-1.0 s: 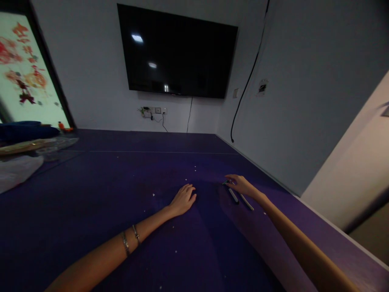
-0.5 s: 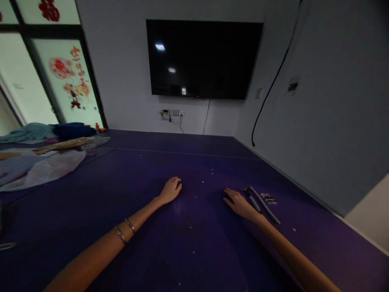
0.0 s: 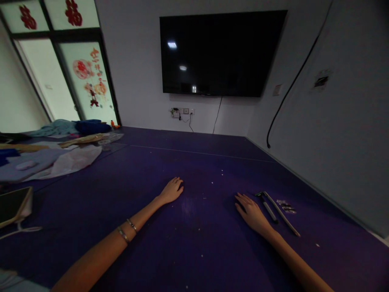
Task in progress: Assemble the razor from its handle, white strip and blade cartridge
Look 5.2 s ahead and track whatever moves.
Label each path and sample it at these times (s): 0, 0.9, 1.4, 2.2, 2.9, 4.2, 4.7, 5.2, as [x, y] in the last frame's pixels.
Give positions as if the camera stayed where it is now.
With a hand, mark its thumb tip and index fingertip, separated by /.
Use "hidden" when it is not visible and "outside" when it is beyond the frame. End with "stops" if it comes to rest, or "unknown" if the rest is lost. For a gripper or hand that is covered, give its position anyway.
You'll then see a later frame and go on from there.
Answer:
grey and black razor handle: [268, 208] [268, 208] [268, 208] [266, 205] [232, 189] [197, 190] stops
long white toothbrush-like strip: [281, 213] [281, 213] [281, 213] [281, 213] [281, 213] [281, 213] [280, 209] [254, 204]
left hand: [183, 187]/[183, 182] [182, 188]/[183, 183] [182, 188]/[183, 182] [182, 187]/[182, 182] [227, 191]/[226, 200] [200, 190]/[195, 190] [199, 192]/[194, 195] [201, 192]/[197, 195]
right hand: [236, 205]/[234, 197] [237, 206]/[234, 198] [273, 202]/[268, 196] [273, 214]/[270, 218] [239, 198]/[235, 200] [285, 214]/[291, 223] [281, 215]/[286, 221] [251, 208]/[255, 216]

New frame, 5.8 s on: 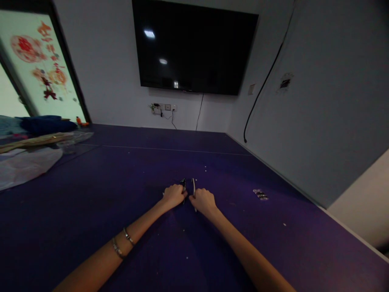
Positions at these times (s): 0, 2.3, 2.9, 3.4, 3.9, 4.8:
small dark blade cartridge pack: [261, 195] [256, 191] [211, 188] [207, 190] stops
left hand: [186, 193]/[182, 195] [173, 183]/[170, 189] [173, 184]/[171, 190] [173, 185]/[171, 190] [174, 185]/[172, 190] [168, 180]/[165, 177]
right hand: [193, 195]/[197, 197] [260, 195]/[254, 190] [215, 194]/[210, 186] [211, 195]/[205, 186] [209, 196]/[204, 187] [228, 189]/[228, 183]

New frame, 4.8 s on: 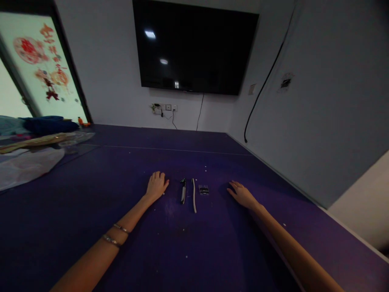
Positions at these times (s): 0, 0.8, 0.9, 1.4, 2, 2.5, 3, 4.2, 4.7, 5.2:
grey and black razor handle: [183, 191] [183, 191] [183, 191] [183, 191] [183, 191] [184, 192] [182, 185] [168, 179] [169, 183] [170, 184]
left hand: [168, 180]/[165, 177] [166, 181]/[163, 177] [166, 181]/[163, 177] [165, 182]/[163, 177] [172, 179]/[171, 179] [188, 185]/[183, 186] [187, 178]/[183, 183] [171, 169]/[172, 175] [177, 172]/[174, 180] [180, 173]/[176, 181]

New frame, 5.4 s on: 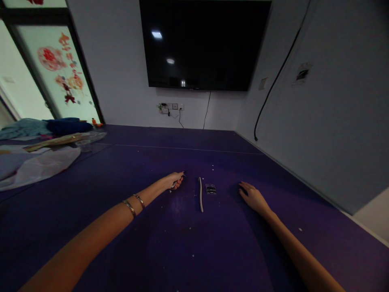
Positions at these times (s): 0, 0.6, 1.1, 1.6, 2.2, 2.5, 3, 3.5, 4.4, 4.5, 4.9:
grey and black razor handle: [177, 182] [189, 177] [191, 182] [191, 180] [193, 180] [193, 177] [195, 180] stops
long white toothbrush-like strip: [201, 195] [201, 195] [201, 195] [201, 195] [204, 191] [216, 167] [215, 169] stops
left hand: [186, 171]/[183, 179] [190, 171]/[193, 174] [196, 177]/[193, 180] [197, 177]/[194, 178] [199, 178]/[195, 177] [198, 176]/[192, 175] [201, 179]/[196, 178] [202, 181]/[197, 180] [203, 182]/[200, 179] stops
right hand: [240, 190]/[238, 185] [240, 190]/[238, 184] [240, 190]/[238, 185] [215, 188]/[217, 193] [203, 189]/[206, 195] [220, 172]/[217, 176] [224, 172]/[218, 170] stops

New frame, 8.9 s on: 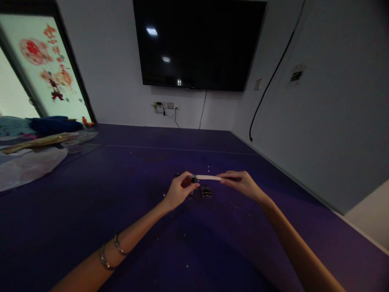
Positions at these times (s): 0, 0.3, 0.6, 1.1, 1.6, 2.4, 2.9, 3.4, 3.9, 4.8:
grey and black razor handle: [193, 183] [193, 184] [193, 184] [193, 186] [193, 186] [191, 180] [186, 171] [189, 174] [191, 175] [192, 178]
long white toothbrush-like strip: [215, 178] [215, 176] [215, 175] [211, 179] [210, 178] [223, 159] [209, 174] [207, 196] [208, 195] [207, 192]
left hand: [199, 184]/[195, 183] [199, 185]/[195, 184] [200, 185]/[195, 185] [199, 187]/[196, 186] [200, 186]/[196, 186] [196, 182]/[192, 182] [184, 171]/[191, 175] [189, 175]/[194, 177] [193, 178]/[195, 178] [193, 179]/[197, 180]
right hand: [222, 181]/[216, 177] [222, 180]/[216, 177] [221, 180]/[216, 176] [221, 180]/[214, 177] [220, 180]/[214, 176] [228, 167]/[224, 163] [211, 183]/[209, 178] [208, 204]/[206, 198] stops

